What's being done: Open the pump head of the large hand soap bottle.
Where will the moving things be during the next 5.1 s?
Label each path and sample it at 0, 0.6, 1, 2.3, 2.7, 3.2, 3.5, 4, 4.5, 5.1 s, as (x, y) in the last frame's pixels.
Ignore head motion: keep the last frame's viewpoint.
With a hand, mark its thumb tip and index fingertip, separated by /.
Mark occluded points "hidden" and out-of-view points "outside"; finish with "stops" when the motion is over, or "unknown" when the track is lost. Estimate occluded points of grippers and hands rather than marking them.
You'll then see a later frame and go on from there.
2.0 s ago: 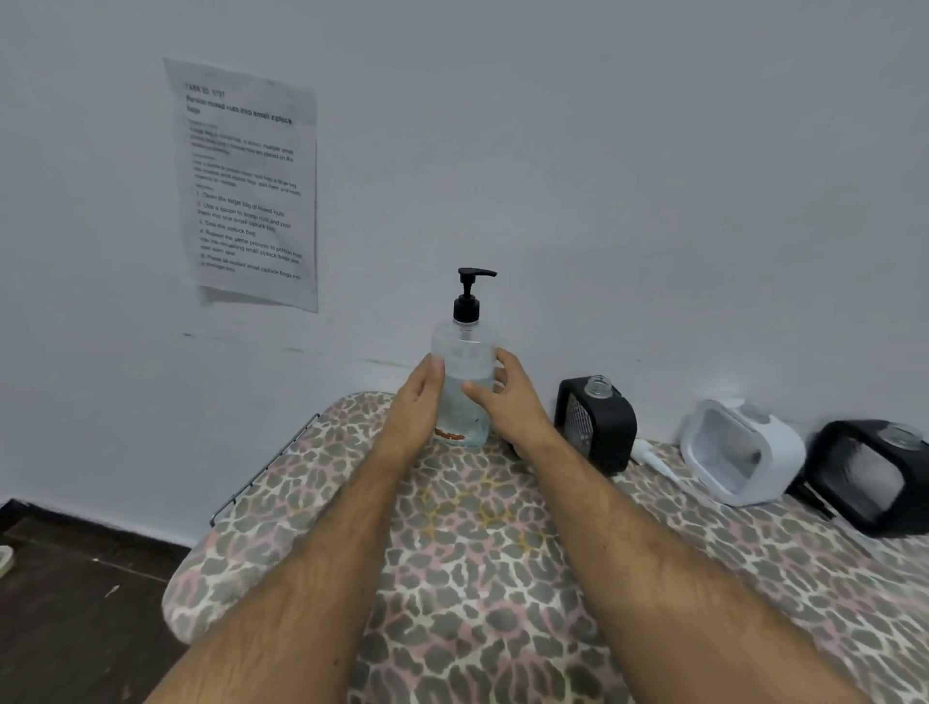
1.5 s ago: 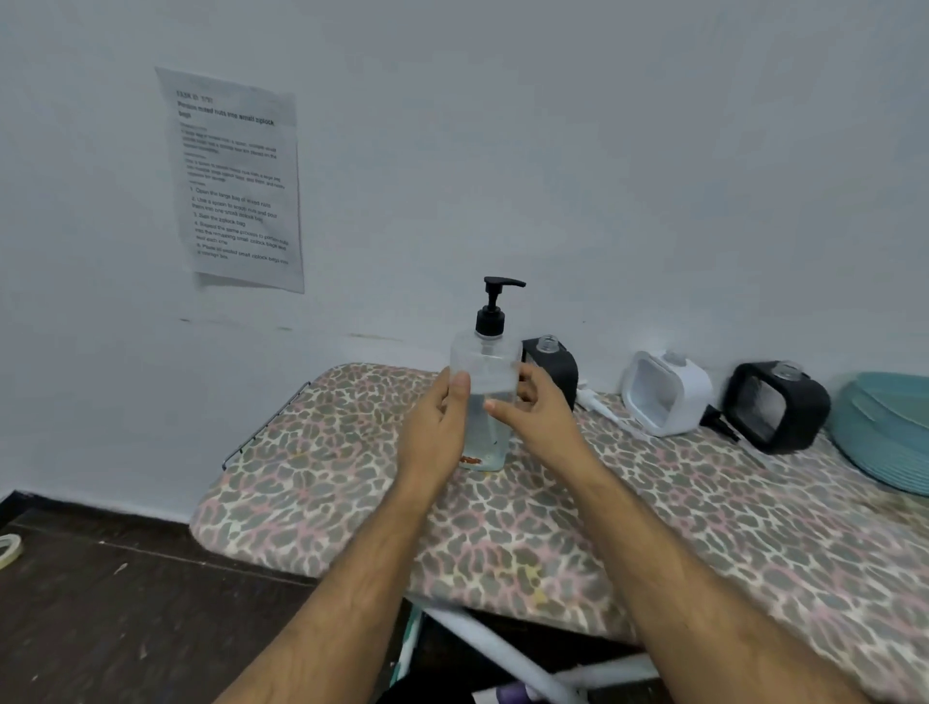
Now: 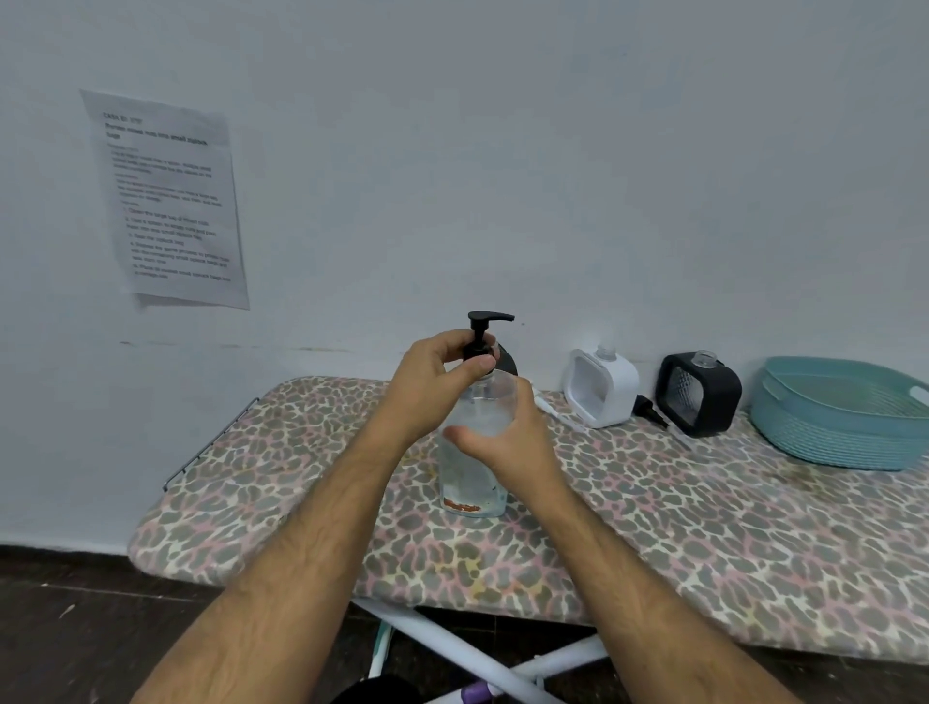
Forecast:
black pump head with long tube: (479, 348) (477, 356) (477, 355) (478, 353) (478, 351) (478, 351) (478, 351) (476, 349) (454, 295) (396, 209)
left hand: (486, 359)/(493, 346) (478, 362)/(479, 336) (497, 369)/(462, 318) (484, 364)/(464, 317) (486, 363)/(473, 315) (477, 362)/(463, 305) (489, 366)/(469, 314) (478, 364)/(482, 332) (472, 305)/(468, 290) (411, 213)/(403, 188)

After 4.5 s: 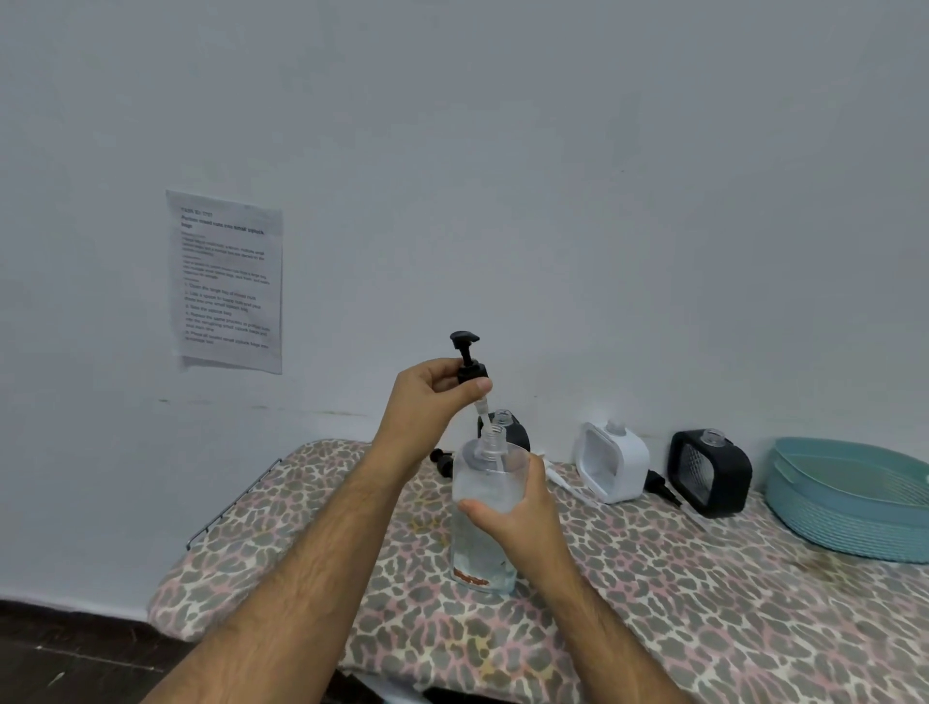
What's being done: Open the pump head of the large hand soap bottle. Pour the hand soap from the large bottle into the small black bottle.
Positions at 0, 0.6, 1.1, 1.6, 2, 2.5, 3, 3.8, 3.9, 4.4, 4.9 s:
black pump head with long tube: (472, 373) (425, 301) (430, 294) (431, 291) (422, 300) (339, 311) (278, 370) (320, 452) (328, 465) (353, 494) (361, 503)
left hand: (487, 383)/(485, 370) (438, 307)/(432, 287) (444, 302)/(438, 279) (446, 301)/(435, 275) (438, 306)/(430, 288) (355, 304)/(352, 300) (286, 358)/(300, 364) (329, 444)/(331, 466) (341, 456)/(339, 480) (368, 482)/(357, 517) (369, 486)/(355, 526)

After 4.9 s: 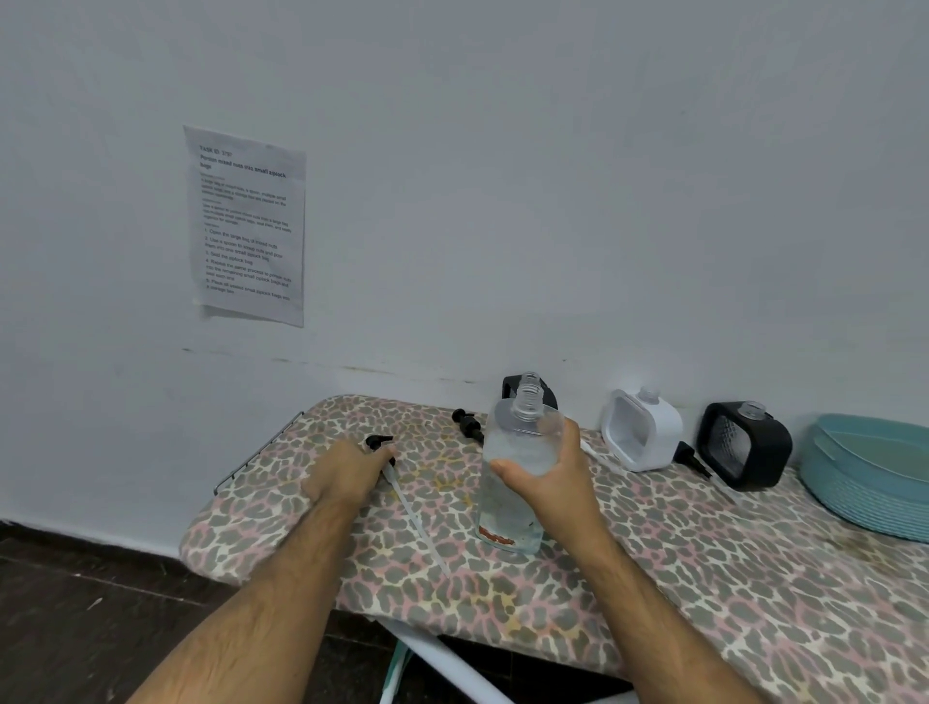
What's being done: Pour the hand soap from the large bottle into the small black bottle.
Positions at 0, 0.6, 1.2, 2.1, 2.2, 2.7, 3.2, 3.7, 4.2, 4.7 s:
large clear soap bottle: (517, 473) (516, 475) (519, 474) (487, 454) (486, 453) (485, 452) (490, 458) (508, 462) (547, 462) (547, 485)
small black square bottle: (537, 395) (537, 395) (537, 395) (537, 395) (531, 405) (548, 443) (624, 525) (660, 534) (657, 522) (660, 522)
left hand: (393, 442)/(379, 481) (474, 414)/(483, 421) (538, 488)/(520, 436) (506, 478)/(485, 429) (507, 478)/(484, 430) (506, 472)/(486, 428) (532, 479)/(484, 434) (544, 496)/(491, 431) (566, 514)/(525, 428) (550, 525)/(536, 432)
right hand: (493, 460)/(537, 415) (507, 481)/(521, 446) (571, 489)/(577, 473) (510, 408)/(557, 384) (506, 414)/(542, 395) (537, 454)/(559, 432) (618, 541)/(642, 491) (628, 549)/(669, 494) (633, 544)/(674, 492) (633, 542)/(667, 492)

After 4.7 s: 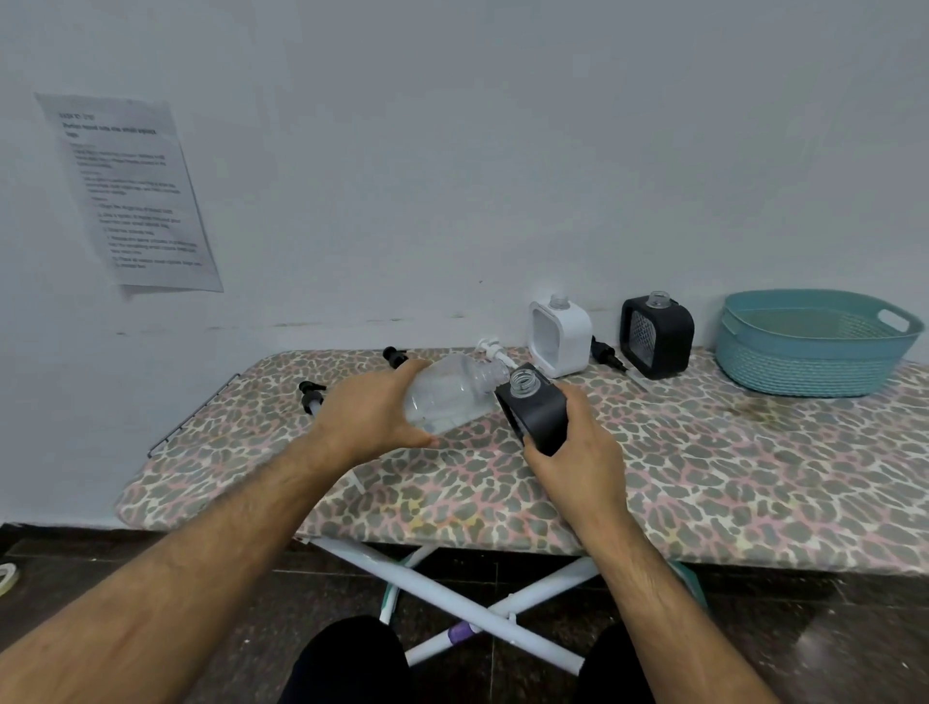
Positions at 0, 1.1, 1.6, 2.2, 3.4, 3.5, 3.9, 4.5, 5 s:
large clear soap bottle: (440, 396) (455, 385) (454, 382) (454, 377) stops
small black square bottle: (531, 409) (549, 410) stops
left hand: (444, 432)/(426, 349) (457, 425)/(445, 335) (454, 421)/(446, 331) (450, 411)/(449, 324) (451, 413)/(451, 324) stops

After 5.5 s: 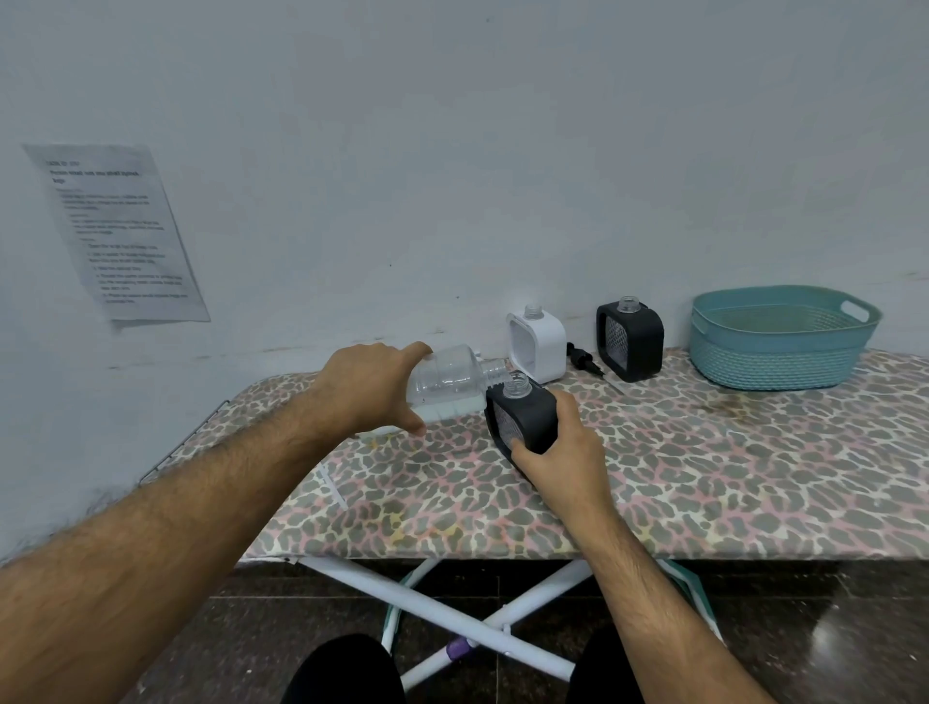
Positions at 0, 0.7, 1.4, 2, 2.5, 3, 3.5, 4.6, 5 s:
right hand: (511, 438)/(540, 388) (513, 438)/(540, 389) (512, 442)/(543, 397) (513, 441)/(543, 404) stops

